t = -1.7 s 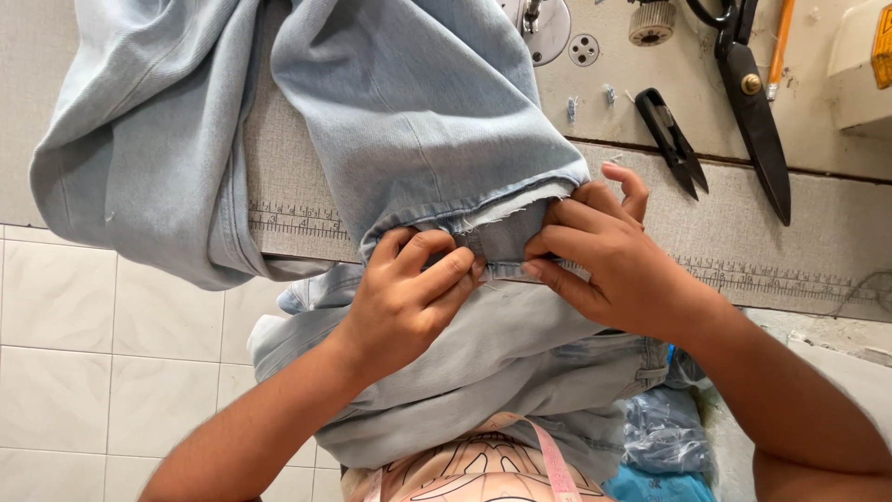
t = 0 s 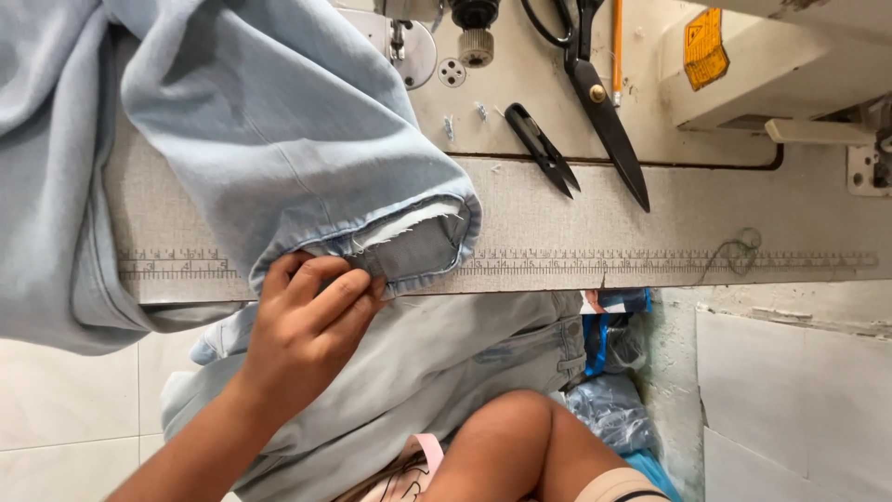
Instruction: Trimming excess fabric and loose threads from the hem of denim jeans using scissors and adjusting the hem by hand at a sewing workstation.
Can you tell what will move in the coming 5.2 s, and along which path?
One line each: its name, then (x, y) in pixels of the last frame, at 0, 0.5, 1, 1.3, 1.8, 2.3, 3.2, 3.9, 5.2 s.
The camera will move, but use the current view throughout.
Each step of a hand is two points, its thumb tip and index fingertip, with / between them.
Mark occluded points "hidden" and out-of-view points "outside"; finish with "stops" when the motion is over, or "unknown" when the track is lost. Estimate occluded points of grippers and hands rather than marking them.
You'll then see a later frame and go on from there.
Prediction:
light blue denim jeans: (237, 125) (220, 124) (170, 102) (151, 86) (159, 107) (157, 117) (120, 3) (159, 40) (149, 113)
left hand: (381, 284)/(366, 300) (382, 291)/(369, 302) (370, 297)/(357, 309) (370, 305)/(356, 321) (376, 308)/(361, 304) (358, 291)/(345, 302) (353, 180)/(330, 176) (389, 179)/(374, 161) (374, 96)/(365, 73)

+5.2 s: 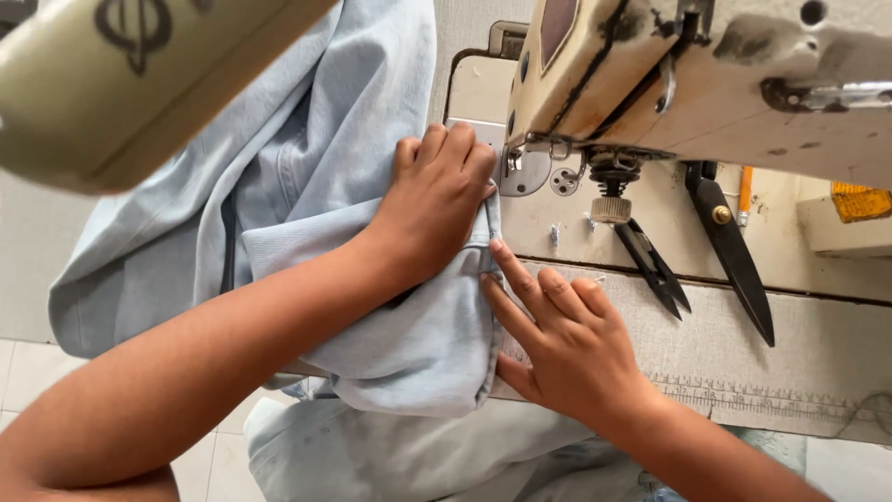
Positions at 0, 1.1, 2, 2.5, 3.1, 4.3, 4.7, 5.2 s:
light blue denim jeans: (300, 202) (384, 190) (387, 195) (318, 169) (301, 180) (282, 165) (277, 165) (264, 186)
left hand: (485, 187)/(481, 169) (504, 112)/(516, 103) (507, 114)/(519, 100) (477, 182)/(485, 183) (484, 316)/(443, 317) (445, 229)/(490, 201) (465, 206)/(480, 173) (482, 196)/(497, 154)
right hand: (490, 345)/(488, 277) (467, 316)/(498, 206) (457, 321)/(494, 203) (468, 323)/(499, 205) (518, 232)/(495, 212) (513, 214)/(510, 186) (516, 208)/(514, 189) (526, 200)/(530, 195)

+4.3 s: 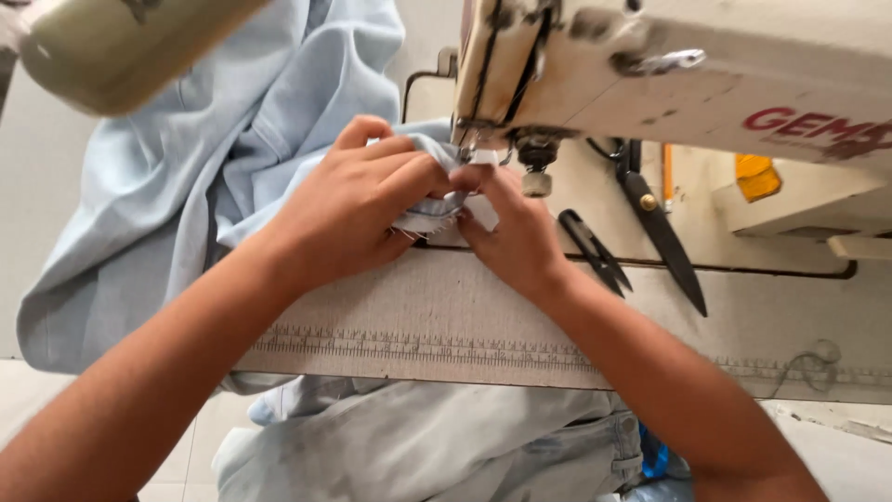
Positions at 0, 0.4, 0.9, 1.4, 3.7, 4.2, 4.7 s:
light blue denim jeans: (244, 167) (239, 168) (227, 188) (213, 204) (199, 218) (209, 225) (198, 215)
left hand: (395, 222)/(430, 190) (415, 204)/(424, 171) (431, 196)/(440, 157) (453, 177)/(439, 168) unknown
right hand: (462, 212)/(454, 185) (461, 205)/(457, 185) (469, 196)/(470, 190) (471, 193)/(472, 192) (454, 188)/(439, 176) (459, 184)/(445, 170) (455, 191)/(454, 178)

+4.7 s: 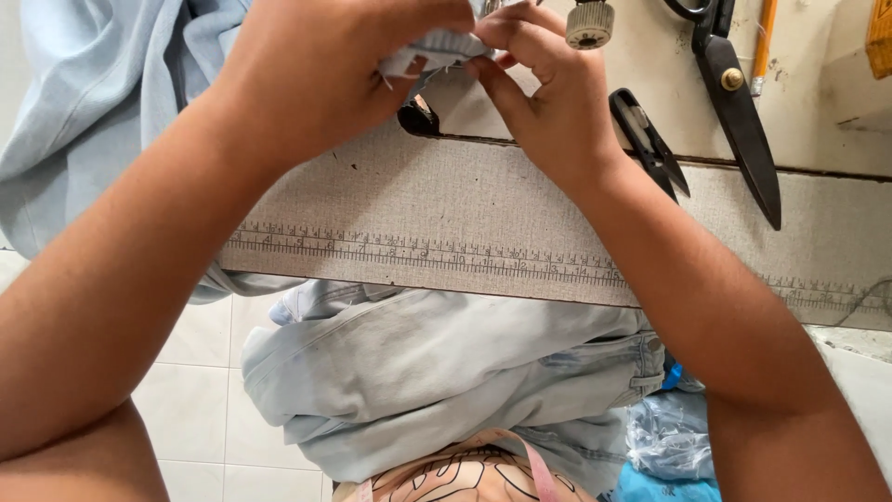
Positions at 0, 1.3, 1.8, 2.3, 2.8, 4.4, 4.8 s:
light blue denim jeans: (139, 77) (160, 74) (163, 79) (173, 74) (167, 76) (203, 30) (187, 16)
left hand: (385, 68)/(453, 32) (394, 73)/(445, 28) (385, 42)/(410, 50) (442, 30)/(424, 37) (433, 66)/(422, 46) unknown
right hand: (474, 59)/(474, 36) (452, 79)/(460, 59) (468, 61)/(461, 43) (478, 57)/(474, 34) (474, 56)/(465, 36) (470, 55)/(453, 17) (474, 57)/(456, 28)

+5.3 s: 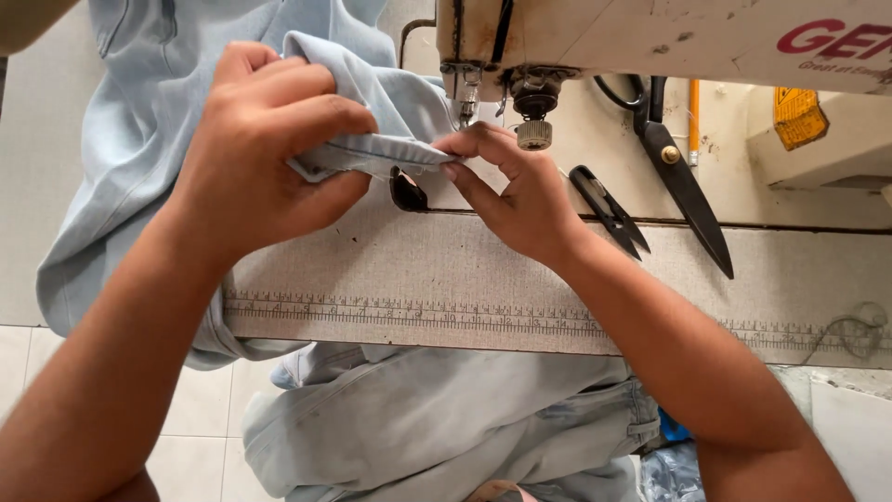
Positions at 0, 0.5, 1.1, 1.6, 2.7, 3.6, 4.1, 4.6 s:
light blue denim jeans: (188, 119) (203, 113) (185, 95) (189, 109) (198, 123) (243, 129) (265, 118) (263, 126)
left hand: (356, 164)/(365, 138) (345, 166)/(416, 143) (411, 140)/(415, 99) (375, 114)/(401, 99) (376, 166)/(427, 138) (475, 258)/(452, 214) (467, 210)/(465, 141) (478, 219)/(469, 132)
right hand: (446, 169)/(433, 149) (434, 179)/(437, 145) (441, 163)/(440, 142) (447, 162)/(442, 134) (435, 170)/(445, 157) (467, 229)/(454, 211) (456, 226)/(455, 219) (456, 241)/(466, 248)

